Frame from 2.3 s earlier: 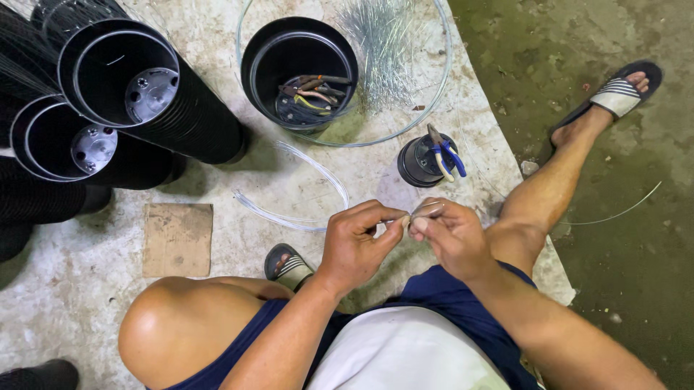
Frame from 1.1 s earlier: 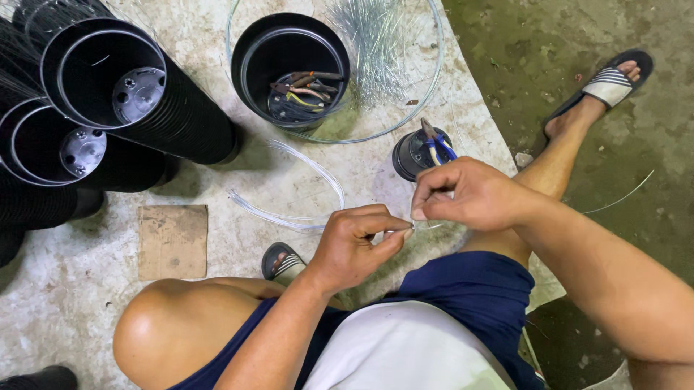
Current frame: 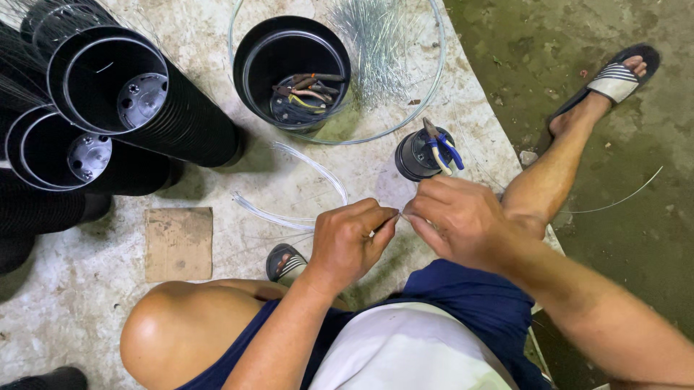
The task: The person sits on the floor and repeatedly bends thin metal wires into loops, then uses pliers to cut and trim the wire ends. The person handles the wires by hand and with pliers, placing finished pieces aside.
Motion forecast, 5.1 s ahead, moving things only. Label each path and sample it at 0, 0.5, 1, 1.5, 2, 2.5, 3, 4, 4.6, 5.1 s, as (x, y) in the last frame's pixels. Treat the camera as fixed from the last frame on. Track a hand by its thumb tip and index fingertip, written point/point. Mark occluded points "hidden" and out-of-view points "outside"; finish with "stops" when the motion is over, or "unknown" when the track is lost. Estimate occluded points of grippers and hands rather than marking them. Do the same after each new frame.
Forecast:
thin wire strands with a hooked end: (400, 214) (408, 231) (416, 232) (417, 230) (415, 230) (420, 237) (414, 231) (419, 241) (421, 233) (426, 234)
left hand: (394, 222)/(394, 216) (399, 236)/(403, 230) (405, 248)/(411, 235) (402, 249)/(413, 233) (401, 249)/(408, 234) (409, 259)/(416, 242) (403, 240)/(405, 234) (410, 262)/(410, 254) (413, 248)/(404, 249) (410, 247)/(419, 236)
right hand: (411, 222)/(411, 215) (414, 227)/(411, 230) (421, 227)/(421, 231) (432, 222)/(423, 222) (424, 240)/(423, 225) (425, 248)/(423, 246) (425, 243)/(427, 227) (428, 242)/(427, 245) (427, 239)/(425, 241) (437, 241)/(440, 233)

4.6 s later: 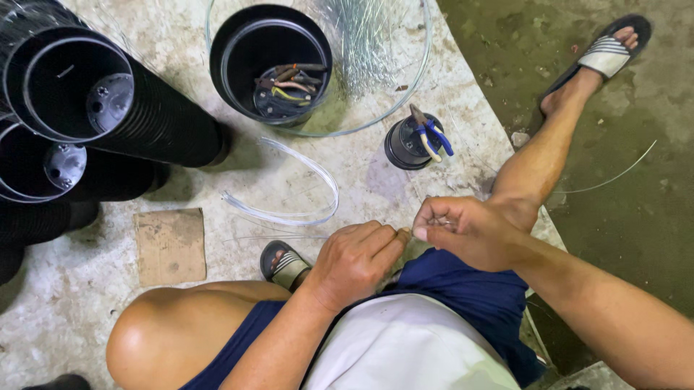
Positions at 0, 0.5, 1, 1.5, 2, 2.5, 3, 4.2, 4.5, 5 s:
blue and cream handled pliers: (427, 130) (427, 130) (427, 130) (427, 130) (427, 130) (429, 135) (424, 158) (399, 223) stops
thin wire strands with a hooked end: (412, 231) (417, 231) (414, 234) (396, 207) (388, 198) (375, 185) (356, 184) (365, 196) (365, 194) (372, 194)
left hand: (403, 248)/(393, 249) (401, 245)/(409, 234) (399, 245)/(410, 232) (409, 233)/(397, 190) (396, 213)/(393, 189) (379, 201)/(378, 189) (356, 198)/(353, 192) (361, 212)/(357, 206) (359, 210)/(357, 203) (361, 208)/(362, 206)
right hand: (419, 236)/(417, 237) (428, 238)/(431, 231) (422, 239)/(426, 238) (408, 214)/(405, 213) (395, 206)/(389, 206) (431, 161)/(446, 128) (426, 170)/(439, 165) (402, 237)/(406, 230) (400, 236)/(406, 232) (401, 242)/(393, 232)

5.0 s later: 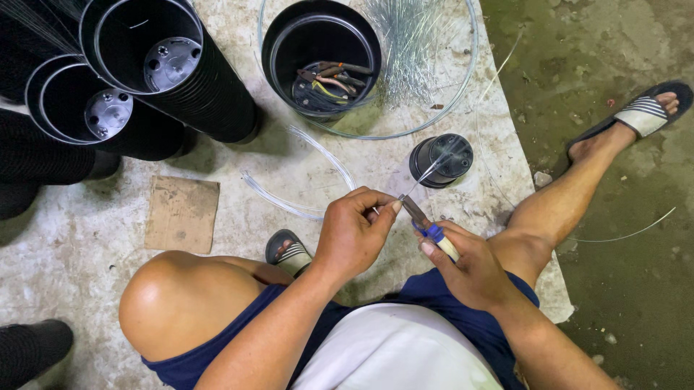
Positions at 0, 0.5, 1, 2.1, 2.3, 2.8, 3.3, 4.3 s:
left hand: (396, 207)/(395, 206) (400, 209)/(400, 216) (399, 209)/(406, 219) (404, 214)/(400, 203) (401, 211)/(398, 201) (400, 211)/(399, 200) (402, 210)/(402, 203) (403, 211)/(408, 210)
right hand: (425, 247)/(417, 236) (425, 250)/(421, 238) (425, 250)/(424, 240) (428, 244)/(430, 238) (426, 244)/(428, 237) (426, 247)/(421, 233) (427, 244)/(429, 234) (430, 250)/(428, 247)

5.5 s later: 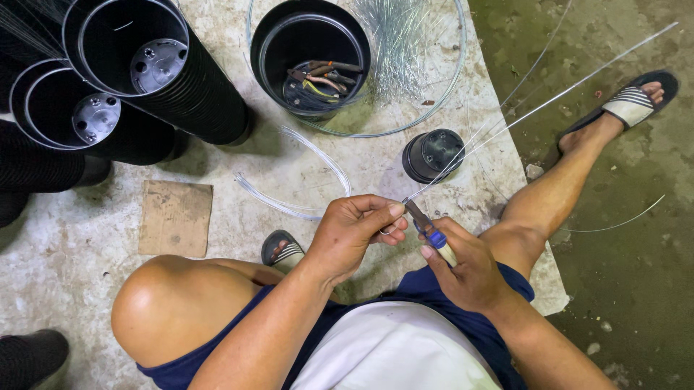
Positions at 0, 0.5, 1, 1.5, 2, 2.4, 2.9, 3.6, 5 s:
blue and cream handled pliers: (434, 235) (433, 237) (436, 234) (439, 234) (434, 245) (432, 248) (436, 252) (435, 254) (446, 200)
thin wire strands with a hooked end: (410, 198) (408, 201) (411, 199) (413, 199) (405, 192) (412, 200) (413, 204) (410, 204) (416, 212)
left hand: (397, 209)/(402, 215) (394, 210)/(402, 218) (396, 210)/(404, 216) (400, 215)/(407, 217) (397, 212)/(400, 198) (401, 216)/(407, 202) (395, 221)/(405, 206) (393, 223)/(404, 208) (412, 220)/(413, 212)
right hand: (424, 248)/(422, 239) (425, 247)/(424, 242) (425, 250)/(424, 242) (430, 245)/(429, 240) (445, 267)/(427, 273) (452, 269)/(435, 288) (462, 268)/(451, 291) (459, 268)/(468, 294) (416, 211)/(423, 207)

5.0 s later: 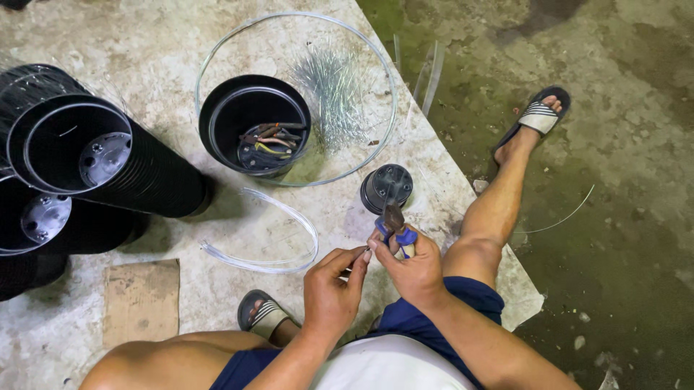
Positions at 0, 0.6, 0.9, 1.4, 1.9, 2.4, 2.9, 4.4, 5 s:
blue and cream handled pliers: (396, 230) (398, 217) (394, 237) (382, 276) (386, 279) (389, 279) (399, 208) (392, 184) (392, 184)
thin wire strands with a hooked end: (370, 247) (372, 241) (353, 227) (354, 231) (358, 237) (360, 238) (346, 224) (360, 242) (354, 247)
left hand: (366, 256)/(366, 248) (368, 254)/(369, 244) (348, 243)/(354, 236) (344, 247)/(353, 238) (346, 256)/(354, 239) (348, 259)/(356, 241) (339, 238)/(347, 232) (360, 248)/(367, 244) (359, 246)/(366, 249)
right hand: (372, 245)/(377, 241) (373, 233)/(390, 241) (395, 254)/(382, 257) (401, 287)/(390, 306) (406, 287)/(389, 301) (405, 286)/(393, 305) (400, 219)/(409, 215) (376, 262)/(378, 269) (363, 267)/(369, 273)

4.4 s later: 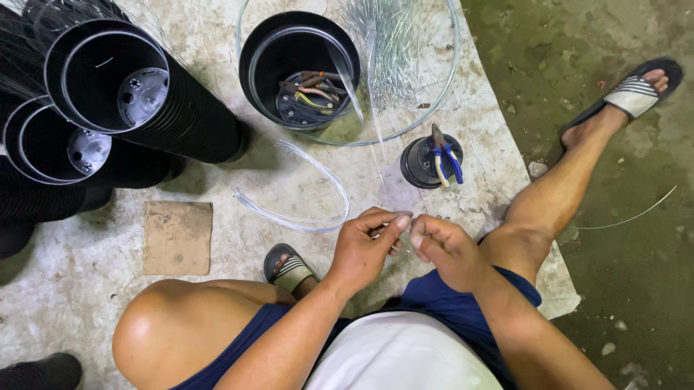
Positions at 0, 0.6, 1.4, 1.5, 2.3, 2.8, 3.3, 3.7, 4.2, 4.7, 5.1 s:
thin wire strands with a hooked end: (401, 217) (395, 221) (339, 176) (341, 176) (346, 185) hidden hidden hidden (365, 216) (402, 210) (492, 243)
left hand: (401, 223)/(408, 220) (400, 220)/(407, 225) (333, 166)/(344, 167) (330, 163)/(341, 164) (335, 170)/(344, 172) (338, 168)/(317, 157) (316, 171)/(298, 156) (279, 167)/(266, 151) (290, 175)/(280, 158) (348, 189)/(348, 177) (407, 214)/(377, 200)
right hand: (414, 239)/(415, 247) (402, 244)/(407, 251) (442, 289)/(445, 294) (455, 294)/(455, 306) (414, 269)/(409, 262) (421, 231)/(412, 228) (417, 89)/(417, 89) (367, 195)/(367, 195) (357, 203)/(362, 205) (412, 208)/(408, 206) (520, 213)/(514, 211)

